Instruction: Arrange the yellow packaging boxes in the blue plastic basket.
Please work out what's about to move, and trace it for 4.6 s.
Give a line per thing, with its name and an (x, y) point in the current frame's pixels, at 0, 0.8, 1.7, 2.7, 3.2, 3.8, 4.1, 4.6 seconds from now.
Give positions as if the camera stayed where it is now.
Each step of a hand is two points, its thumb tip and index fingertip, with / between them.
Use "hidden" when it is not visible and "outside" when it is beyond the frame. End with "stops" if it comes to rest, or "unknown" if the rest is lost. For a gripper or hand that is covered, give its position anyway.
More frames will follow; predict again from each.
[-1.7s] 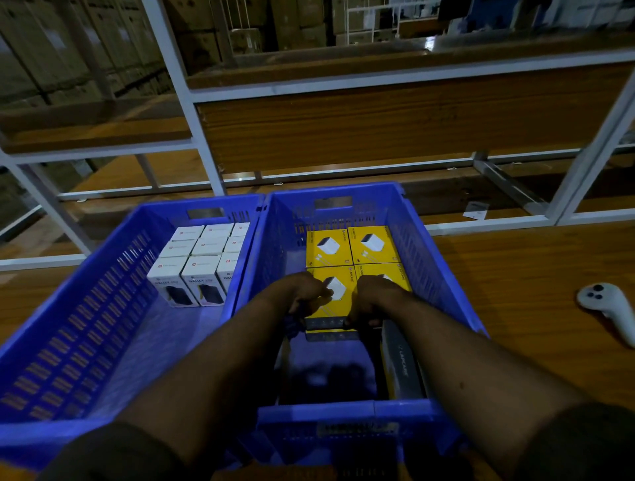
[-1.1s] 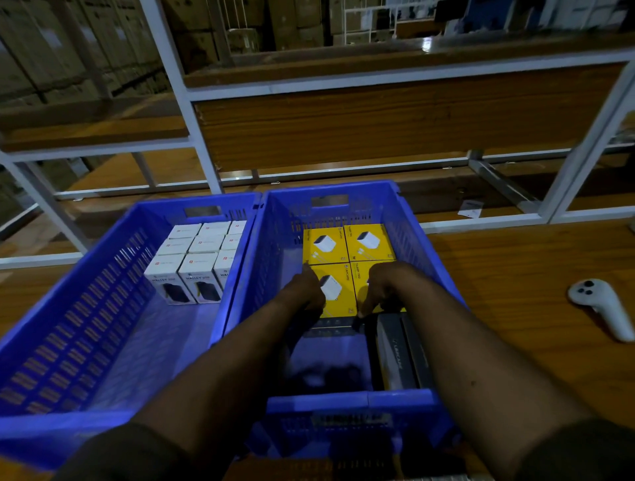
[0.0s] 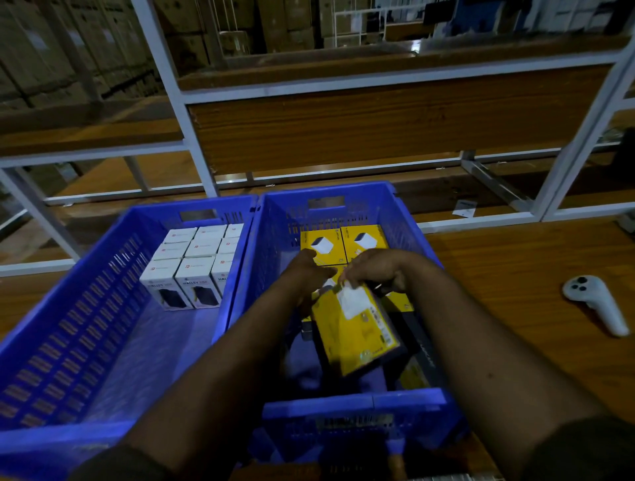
yellow packaging box: (357, 329) (333, 248) (338, 247) (364, 239) (364, 230) (365, 226) stops
yellow packaging box: (419, 359) (419, 359) (419, 359) (419, 359) (419, 359) (419, 359) (419, 359) (378, 353)
left hand: (336, 268)/(314, 254) (303, 224)/(330, 248) (313, 244)/(316, 237) (354, 252)/(352, 255) (362, 264)/(369, 259) (364, 244)/(358, 250) (360, 250)/(361, 257) (364, 260)/(362, 267)
right hand: (352, 282)/(346, 283) (347, 253)/(340, 232) (355, 224)/(364, 224) (370, 251)/(369, 252) (371, 248)/(365, 245) (360, 267)/(366, 265) (378, 319)/(384, 296) (367, 312)/(378, 313)

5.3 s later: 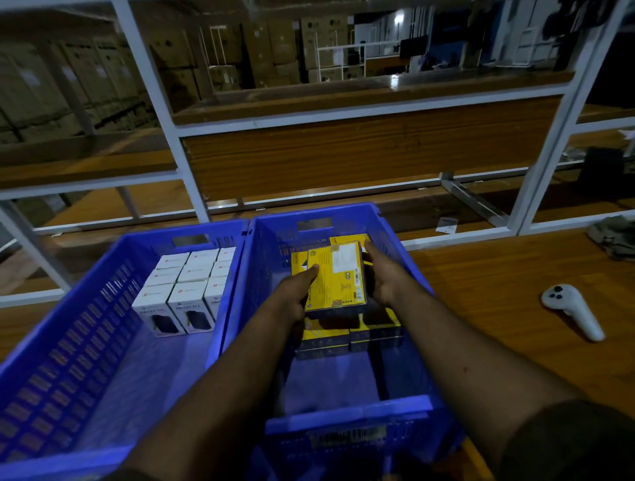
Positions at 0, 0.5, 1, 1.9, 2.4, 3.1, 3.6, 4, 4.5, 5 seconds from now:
yellow packaging box: (335, 279) (323, 271) (322, 248) (324, 261) (312, 263) (308, 252) (308, 256) (303, 253) stops
yellow packaging box: hidden hidden (272, 379) (272, 379) (272, 379) (272, 379) (272, 379) (272, 379) (285, 385) (312, 296)
left hand: (322, 267)/(327, 275) (313, 271)/(323, 277) (293, 250)/(298, 259) (300, 260)/(305, 267) (295, 277)/(296, 278) (301, 283)/(295, 273) (295, 258)/(301, 257) (279, 258)/(281, 257) (283, 257)/(285, 259) (308, 264)/(299, 274)
right hand: (361, 242)/(348, 255) (343, 259)/(340, 236) (330, 262)/(332, 261) (349, 240)/(343, 247) (318, 277)/(327, 274) (319, 288)/(313, 284) (314, 300)/(307, 301) (253, 364)/(260, 351) (271, 356)/(277, 351) (336, 267)/(328, 260)

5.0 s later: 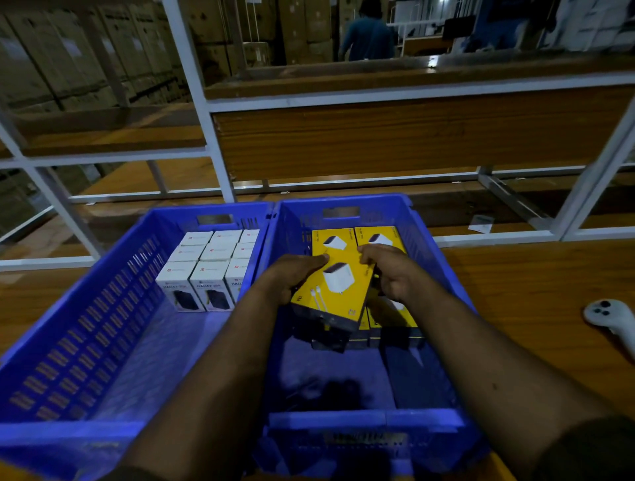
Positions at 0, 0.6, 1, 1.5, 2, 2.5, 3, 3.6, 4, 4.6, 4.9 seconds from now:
yellow packaging box: (335, 288) (326, 260) (331, 247) (350, 238) (331, 233) (353, 240) (385, 285) (384, 289) (384, 289) (389, 291) (391, 291)
left hand: (333, 254)/(322, 263) (316, 261)/(330, 269) (321, 244)/(348, 260) (289, 224)/(322, 249) (316, 249)/(317, 240) (333, 248)/(331, 251) (378, 315)/(376, 301) (371, 319)/(372, 298) (373, 326)/(371, 300) (369, 288)/(364, 277) (326, 251)/(302, 250)
right hand: (361, 260)/(354, 251) (364, 229)/(354, 239) (353, 234)/(347, 233) (372, 245)/(371, 228) (367, 256)/(363, 223) (379, 229)/(380, 227) (383, 280)/(392, 274) (377, 312)/(381, 279) (378, 304)/(381, 277) (380, 312)/(387, 280) (375, 275)/(392, 253)

